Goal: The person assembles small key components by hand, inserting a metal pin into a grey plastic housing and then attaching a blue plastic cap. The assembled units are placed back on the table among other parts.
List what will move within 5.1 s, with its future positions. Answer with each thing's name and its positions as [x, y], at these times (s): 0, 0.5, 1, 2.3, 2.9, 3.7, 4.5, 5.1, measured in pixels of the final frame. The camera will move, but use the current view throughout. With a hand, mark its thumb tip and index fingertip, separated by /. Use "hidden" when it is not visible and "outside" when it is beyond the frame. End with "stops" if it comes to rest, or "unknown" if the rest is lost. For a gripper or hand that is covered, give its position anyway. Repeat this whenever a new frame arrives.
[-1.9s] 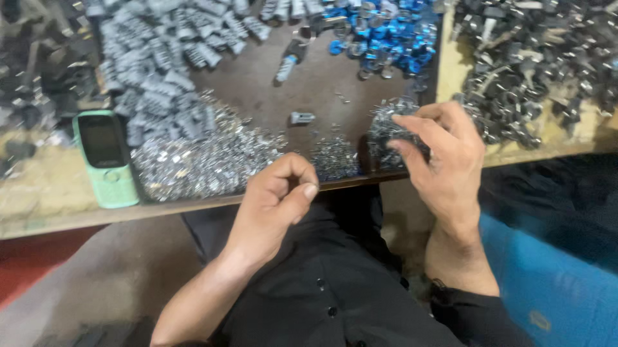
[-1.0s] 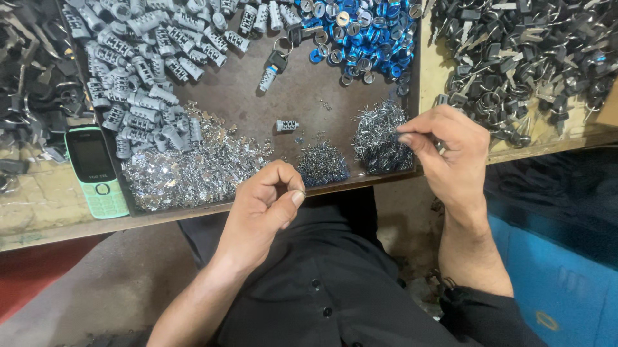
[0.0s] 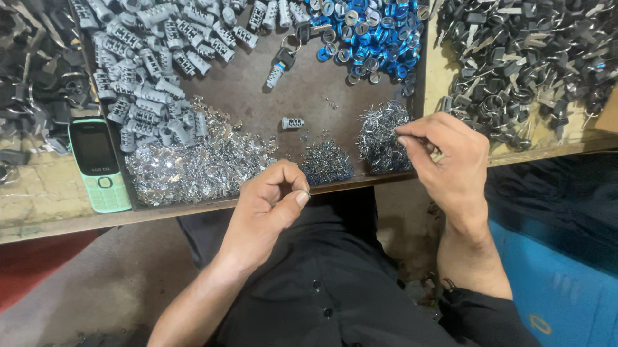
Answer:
grey plastic lock housing: [293, 123] [293, 123] [293, 123] [293, 123] [293, 123] [300, 189] [306, 189] [274, 185]
left hand: [306, 197]/[303, 196] [311, 197]/[307, 196] [305, 189]/[302, 192] [299, 200]/[295, 200] [260, 186]/[259, 188] [265, 192]/[262, 196] [285, 199]/[277, 202] [256, 182]/[252, 179]
right hand: [405, 138]/[404, 129] [386, 151]/[379, 147] [327, 199]/[334, 193] [299, 203]/[311, 192] [302, 142]/[304, 123] [277, 189]/[277, 173] [294, 186]/[297, 179] [305, 122]/[302, 104]

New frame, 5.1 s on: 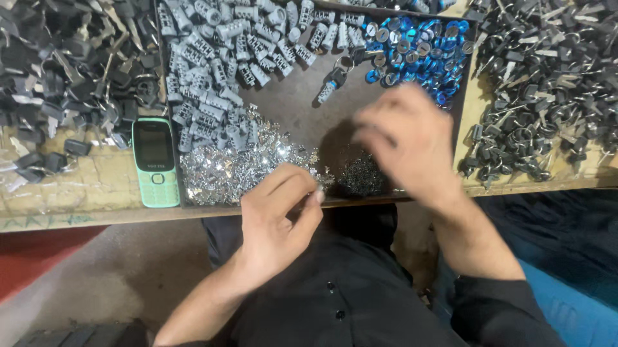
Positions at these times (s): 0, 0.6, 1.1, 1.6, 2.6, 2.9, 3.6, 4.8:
grey plastic lock housing: [318, 196] [329, 199] hidden hidden hidden hidden [295, 195] hidden
blue cap: hidden [335, 193] [329, 206] [313, 185] [315, 215] [313, 209] [310, 196] hidden
black keys on a ring with a lock cylinder: [337, 77] [337, 77] [337, 77] [337, 77] [339, 217] [349, 216] [356, 192] [341, 208]
left hand: [316, 194]/[315, 190] [330, 208]/[325, 201] [331, 213]/[320, 184] [312, 194]/[311, 180] [320, 217]/[316, 198] [331, 231]/[339, 217] [309, 199]/[304, 188] [340, 229]/[345, 218]
right hand: [360, 140]/[362, 125] [342, 202]/[338, 181] [342, 233]/[334, 201] [349, 160]/[350, 118] [345, 218]/[339, 208] [345, 219]/[357, 191] [364, 198]/[346, 174] [349, 232]/[342, 187]

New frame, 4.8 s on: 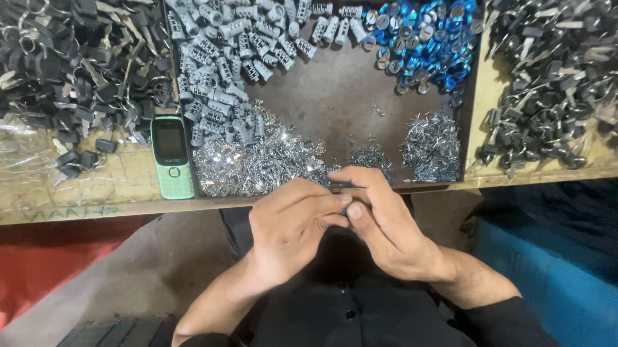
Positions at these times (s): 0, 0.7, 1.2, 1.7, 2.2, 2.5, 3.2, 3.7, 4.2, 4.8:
left hand: [337, 213]/[339, 200] [229, 207]/[215, 198] [171, 211]/[164, 185] [170, 216]/[160, 190] [241, 216]/[232, 206] [281, 226]/[288, 224] [317, 187]/[312, 189] [313, 186]/[307, 184] [335, 180]/[330, 181] [342, 189]/[337, 189]
right hand: [347, 216]/[339, 172] [439, 107]/[447, 56] [313, 174]/[314, 158] [265, 184]/[257, 180] [282, 185]/[270, 176] [294, 235]/[288, 227] [375, 144]/[364, 130] [357, 118]/[356, 112] [352, 178]/[348, 175] [352, 187]/[352, 180]

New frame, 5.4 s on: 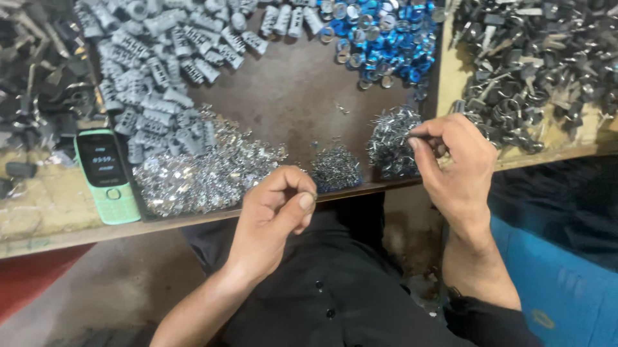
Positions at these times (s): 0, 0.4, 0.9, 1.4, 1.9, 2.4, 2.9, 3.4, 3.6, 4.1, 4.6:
grey plastic lock housing: hidden hidden hidden hidden hidden hidden [250, 126] [294, 194] [297, 199] [294, 206] [300, 197]
left hand: [310, 198]/[310, 197] [317, 200]/[317, 202] [308, 198]/[315, 199] [313, 206]/[313, 205] [276, 197]/[278, 198] [252, 198]/[255, 200] [247, 201]/[251, 202] [270, 202]/[271, 203] [275, 205]/[279, 205] [288, 216]/[274, 209] [297, 218]/[295, 212]
right hand: [416, 140]/[420, 134] [430, 140]/[426, 145] [321, 197]/[333, 194] [322, 205]/[335, 201] [296, 107]/[302, 85] [235, 87]/[216, 68] [254, 131]/[254, 123] [294, 193]/[292, 180] [291, 196]/[297, 183] [290, 200]/[296, 190] [296, 194]/[310, 192]

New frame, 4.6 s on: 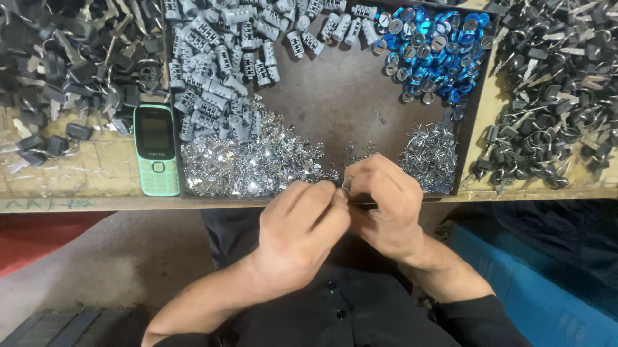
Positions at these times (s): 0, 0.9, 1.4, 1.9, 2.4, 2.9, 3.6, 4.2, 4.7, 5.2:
grey plastic lock housing: [344, 192] hidden hidden hidden hidden hidden hidden [340, 145] [338, 45] [338, 45]
blue cap: hidden [344, 176] [336, 196] [344, 185] [338, 177] [336, 177] [331, 192] [355, 146] [344, 55] [344, 55]
pair of black keys on a ring: hidden hidden hidden hidden hidden [604, 100] [362, 197] [363, 153] [343, 78] [343, 78]
left hand: [338, 212]/[340, 204] [336, 198]/[330, 189] [337, 201]/[330, 196] [350, 190]/[346, 175] [351, 180]/[347, 167] [348, 182]/[346, 169] [329, 191]/[340, 174] [306, 182]/[297, 160] [268, 173]/[264, 169] [284, 182]/[280, 174]
right hand: [337, 190]/[355, 188] [355, 185]/[353, 176] [341, 220]/[338, 192] [363, 213]/[376, 174] [495, 125]/[500, 100] outside [379, 193]/[384, 184] [378, 154]/[376, 139] [312, 134]/[289, 122] [312, 159]/[312, 152]

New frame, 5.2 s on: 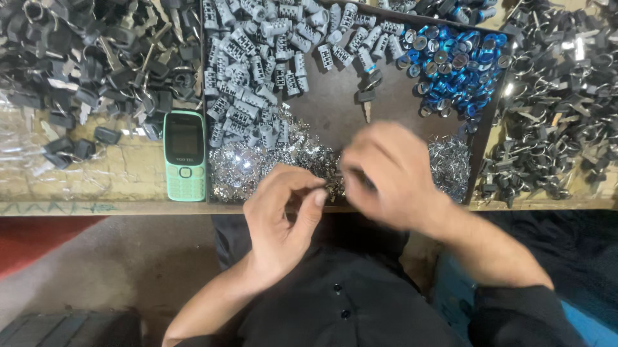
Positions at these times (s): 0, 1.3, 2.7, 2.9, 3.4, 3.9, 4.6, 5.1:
left hand: [320, 192]/[315, 184] [371, 198]/[367, 200] [369, 199]/[366, 203] [371, 200]/[366, 202] [368, 200]/[364, 202] [373, 198]/[369, 201] [364, 201]/[364, 200] [364, 200]/[362, 198]
right hand: [345, 169]/[348, 164] [390, 196]/[394, 190] [459, 136]/[467, 132] [437, 139]/[448, 136] [444, 135]/[441, 129] [423, 166]/[430, 161] [374, 204]/[387, 198] [368, 203]/[384, 199]

